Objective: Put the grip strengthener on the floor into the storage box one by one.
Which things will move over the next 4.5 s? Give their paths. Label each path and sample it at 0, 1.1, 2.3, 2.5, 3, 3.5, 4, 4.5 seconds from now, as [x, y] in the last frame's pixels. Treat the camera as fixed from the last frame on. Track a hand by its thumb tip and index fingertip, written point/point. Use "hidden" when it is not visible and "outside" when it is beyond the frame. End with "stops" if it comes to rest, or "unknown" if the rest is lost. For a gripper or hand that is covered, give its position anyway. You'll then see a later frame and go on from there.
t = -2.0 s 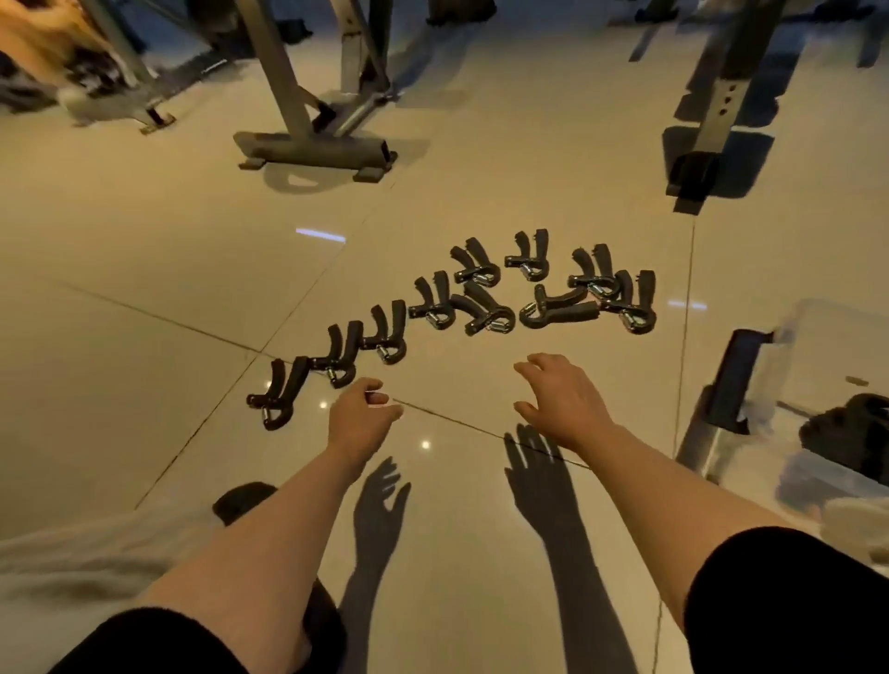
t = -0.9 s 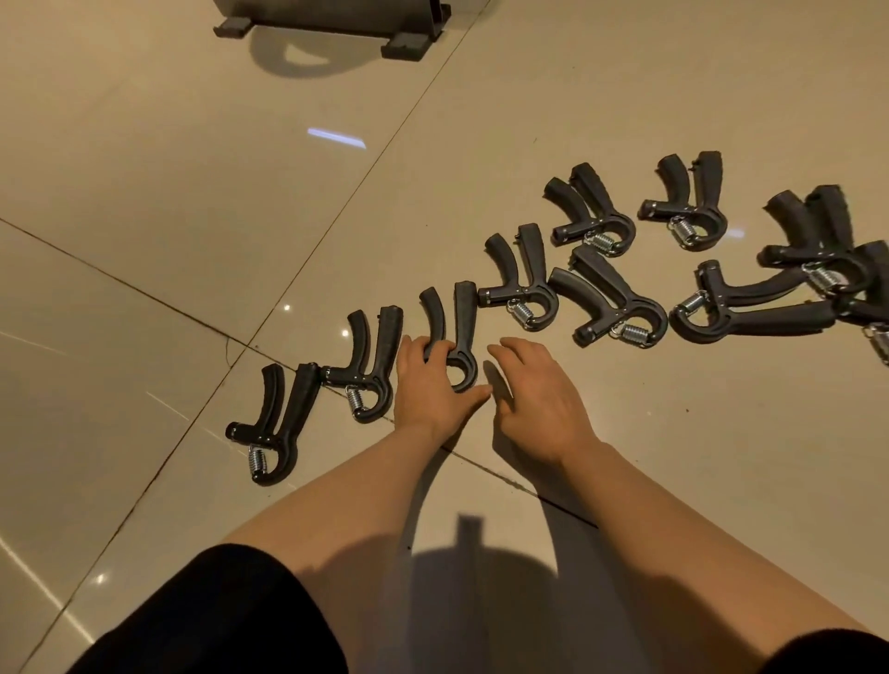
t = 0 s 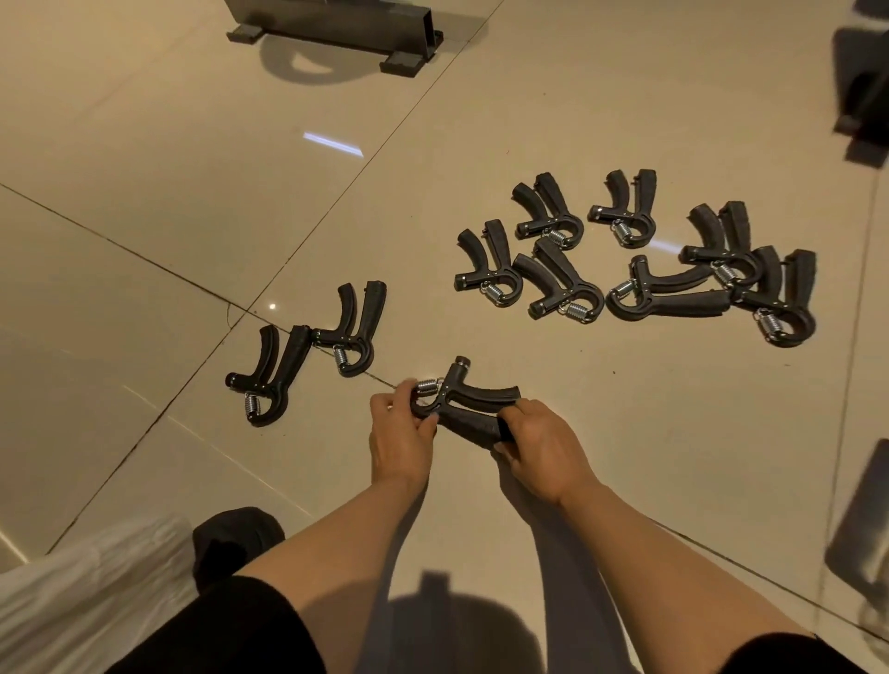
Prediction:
black grip strengthener: [463, 403] outside outside outside outside outside stops
left hand: [428, 412]/[409, 378] outside outside outside outside outside outside [565, 378]/[530, 325]
right hand: [500, 443]/[502, 425] outside outside outside outside outside outside [647, 374]/[661, 322]

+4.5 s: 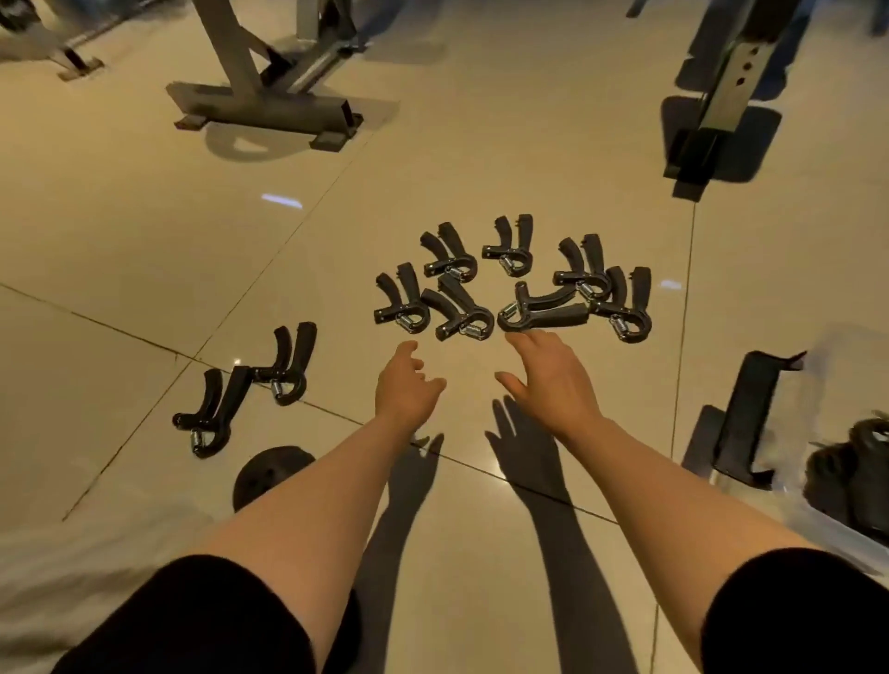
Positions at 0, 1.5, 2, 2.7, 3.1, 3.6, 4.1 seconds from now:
black grip strengthener: [458, 310] [525, 257] [693, 321] outside outside [854, 422] [840, 443]
left hand: [443, 380]/[417, 343] [519, 268]/[500, 216] [690, 316]/[688, 288] outside/[871, 382] [881, 442]/[845, 388] [856, 461]/[824, 422] [856, 481]/[845, 422]
right hand: [497, 370]/[508, 330] [551, 286]/[546, 239] [763, 367]/[755, 276] outside outside outside outside

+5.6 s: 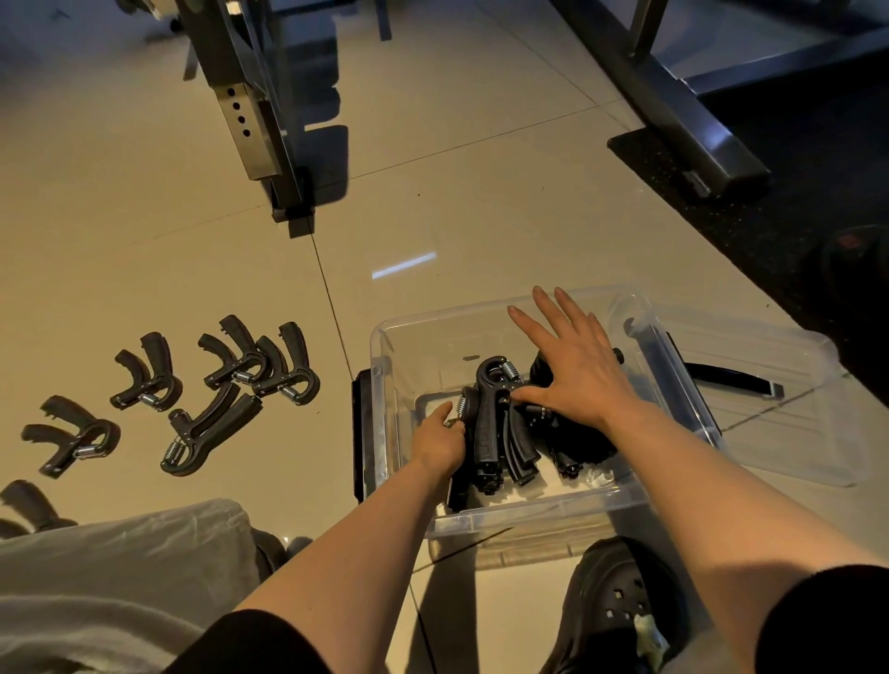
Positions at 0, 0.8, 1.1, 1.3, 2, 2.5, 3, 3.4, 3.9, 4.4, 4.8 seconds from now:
black grip strengthener: [465, 428] [464, 415] [462, 407] [464, 407] [464, 407] [463, 426] stops
black grip strengthener: [28, 507] [28, 507] [28, 507] [28, 507] [28, 507] [28, 507] [28, 507] [28, 507] [28, 507] outside outside
left hand: [460, 424]/[448, 402] [471, 414]/[470, 386] [480, 402]/[460, 385] [499, 419]/[459, 400] [494, 428]/[462, 446] [490, 420]/[426, 343] [85, 562]/outside outside outside outside outside
right hand: [508, 391]/[515, 300] [512, 398]/[516, 315] [512, 396]/[516, 312] [520, 392]/[525, 311] [527, 399]/[535, 317] [485, 387]/[497, 283] [195, 500]/[150, 371] outside outside outside outside

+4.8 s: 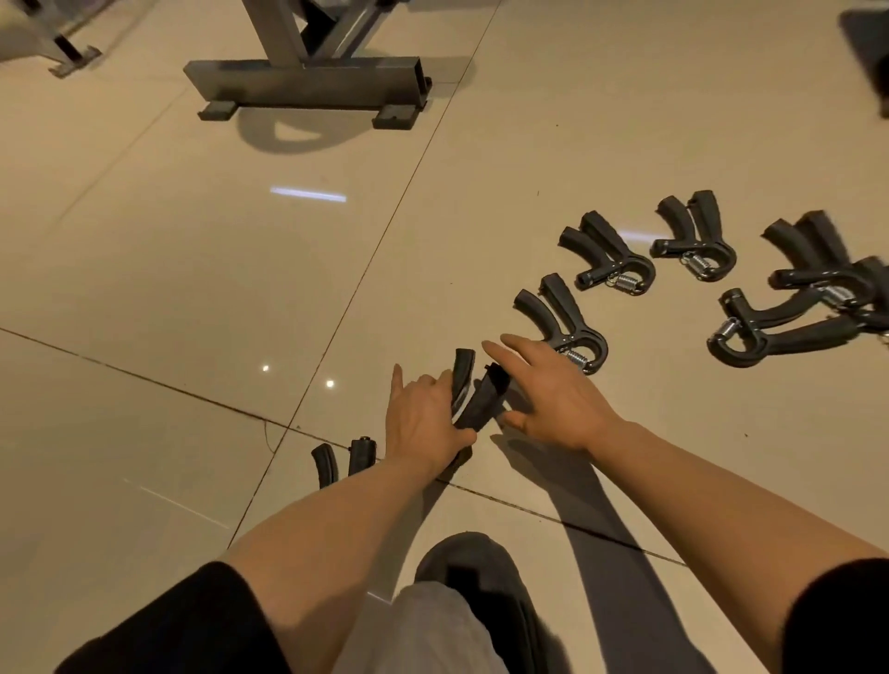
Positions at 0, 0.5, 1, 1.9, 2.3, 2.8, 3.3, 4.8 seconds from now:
black grip strengthener: [468, 403] [725, 277] outside outside outside outside outside outside
left hand: [477, 425]/[451, 387] [740, 324]/[863, 193] unknown
right hand: [496, 414]/[483, 336] [884, 338]/outside unknown

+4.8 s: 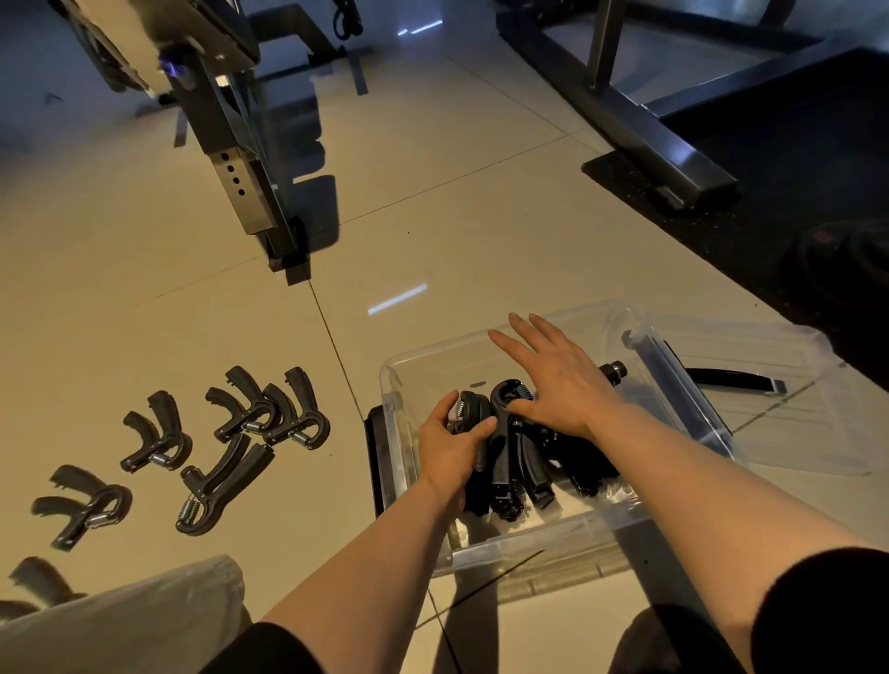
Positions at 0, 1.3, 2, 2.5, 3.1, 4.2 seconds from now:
black grip strengthener: [82, 506] [82, 506] [49, 608] [51, 546] [225, 528] [557, 397]
left hand: [497, 421]/[460, 388] outside [25, 650]/[23, 639] [30, 600]/[14, 599] [59, 598]/[86, 537] [567, 424]/[553, 437]
right hand: [507, 400]/[494, 323] outside/[36, 617] [58, 642]/[47, 577] [48, 556]/[42, 524] [196, 551]/[163, 527] [694, 421]/[697, 391]

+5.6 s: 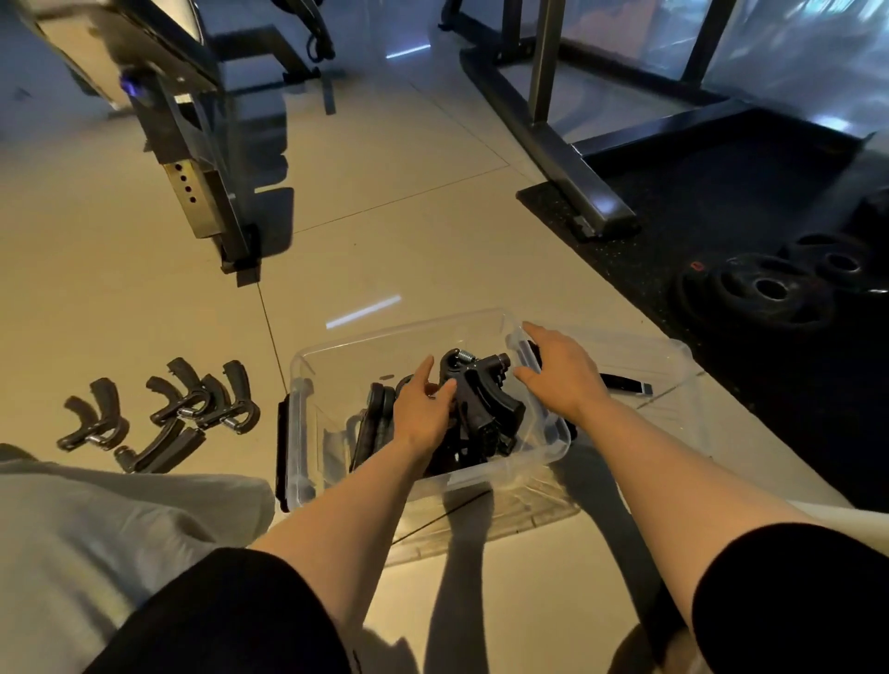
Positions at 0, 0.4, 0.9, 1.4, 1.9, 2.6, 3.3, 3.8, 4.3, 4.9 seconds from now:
black grip strengthener: [160, 450] [160, 450] [160, 450] [160, 450] [154, 457] [126, 416] [396, 386] [409, 412] [418, 415] [417, 417]
left hand: [454, 382]/[430, 358] [276, 423]/[241, 364] outside [129, 493]/[83, 468] [157, 479]/[142, 447] [120, 431]/[121, 363] [399, 413]/[382, 369] [401, 419]/[399, 388] [416, 428]/[395, 402] [414, 424]/[394, 405]
right hand: [512, 366]/[525, 319] [337, 396]/[363, 322] [64, 515]/[64, 437] [144, 490]/[152, 416] [168, 480]/[178, 413] [151, 451]/[157, 380] [382, 449]/[434, 388] [482, 393]/[495, 372] [473, 394]/[495, 381] [471, 396]/[496, 370]

